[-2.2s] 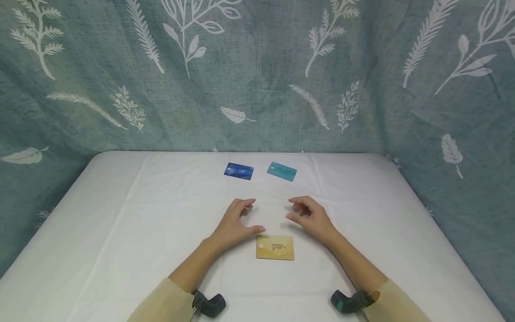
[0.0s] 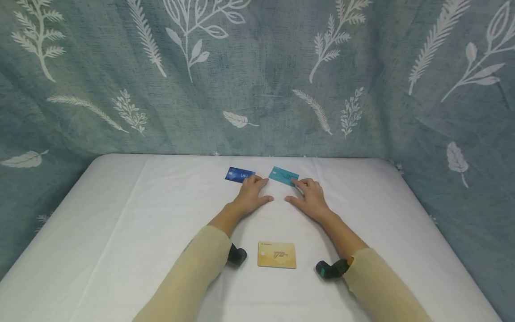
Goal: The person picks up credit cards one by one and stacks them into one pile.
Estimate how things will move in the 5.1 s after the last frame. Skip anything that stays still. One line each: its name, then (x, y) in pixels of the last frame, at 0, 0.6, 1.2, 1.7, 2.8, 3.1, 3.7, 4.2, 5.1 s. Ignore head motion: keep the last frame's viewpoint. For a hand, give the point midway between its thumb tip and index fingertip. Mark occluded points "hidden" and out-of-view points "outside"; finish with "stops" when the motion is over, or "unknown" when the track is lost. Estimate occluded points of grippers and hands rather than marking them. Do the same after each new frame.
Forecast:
teal VIP card: (284, 176) (285, 177) (282, 180) (280, 185) (279, 190) (278, 190) (278, 191) (277, 194) (278, 195)

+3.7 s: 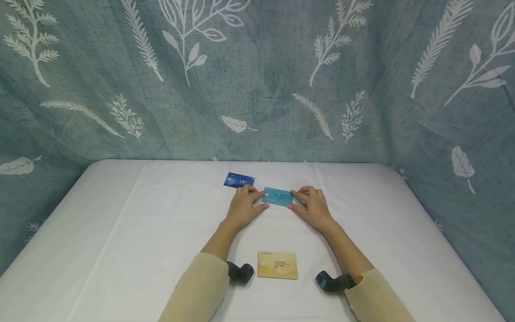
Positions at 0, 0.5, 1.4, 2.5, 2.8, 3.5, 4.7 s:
teal VIP card: (278, 197) (277, 199) (278, 201) (276, 209) (276, 213) (275, 221) (276, 235)
left hand: (272, 196) (272, 195) (272, 198) (270, 206) (269, 210) (268, 219) (269, 232)
right hand: (295, 196) (295, 198) (295, 201) (292, 208) (292, 212) (292, 220) (293, 232)

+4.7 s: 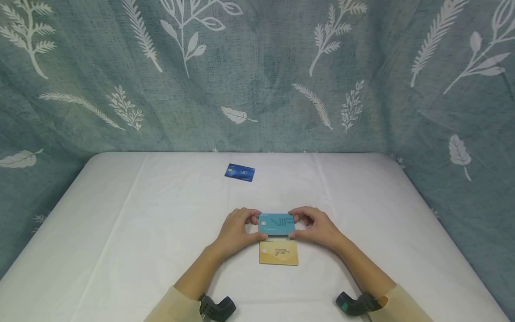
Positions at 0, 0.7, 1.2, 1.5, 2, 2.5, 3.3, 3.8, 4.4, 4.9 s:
teal VIP card: (277, 224) (278, 233) (278, 238) (278, 243) (278, 248) stops
left hand: (269, 222) (270, 230) (271, 236) (271, 240) (271, 245) (271, 247) stops
right hand: (294, 222) (296, 231) (296, 238) (297, 243) (297, 248) stops

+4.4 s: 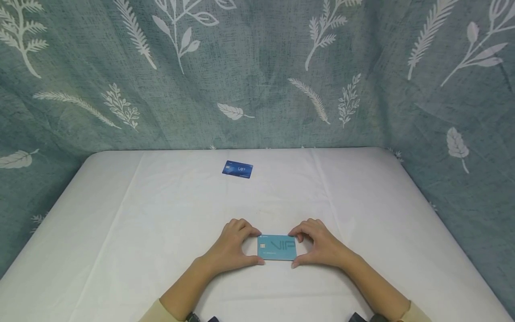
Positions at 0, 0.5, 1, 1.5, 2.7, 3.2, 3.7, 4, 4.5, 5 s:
left hand: (268, 245) (269, 245) (270, 242) (267, 237) (258, 217) (250, 209) (241, 196) (237, 189) (235, 182) (233, 174)
right hand: (296, 248) (296, 246) (296, 240) (294, 230) (287, 212) (283, 204) (281, 195) (277, 190) (272, 183) (261, 178)

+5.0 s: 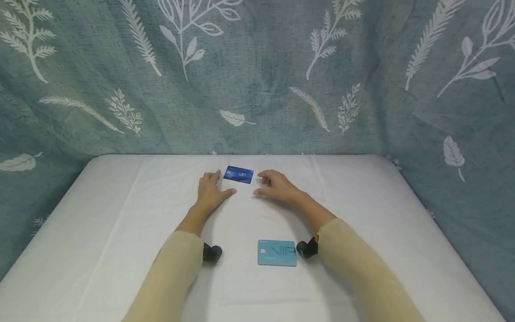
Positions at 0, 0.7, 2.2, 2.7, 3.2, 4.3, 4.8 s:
dark blue VIP card: (238, 174) (238, 174) (238, 179) (237, 181) (238, 181) (238, 182) (240, 185)

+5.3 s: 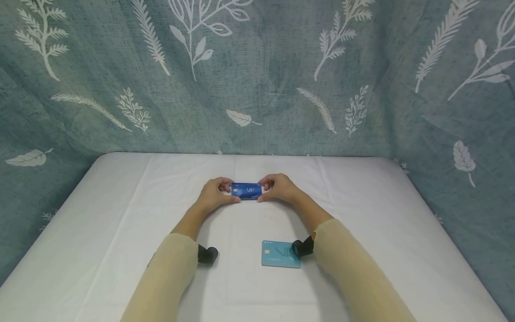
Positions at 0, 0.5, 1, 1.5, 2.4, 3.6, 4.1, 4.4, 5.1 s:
dark blue VIP card: (246, 191) (250, 195) (253, 198) (258, 201) (269, 209) (282, 229) (285, 237) (284, 238) (283, 244)
left hand: (243, 190) (246, 194) (249, 198) (254, 201) (262, 209) (273, 229) (276, 236) (276, 238) (275, 243)
right hand: (264, 191) (267, 195) (272, 199) (277, 202) (289, 209) (303, 230) (305, 239) (305, 241) (304, 246)

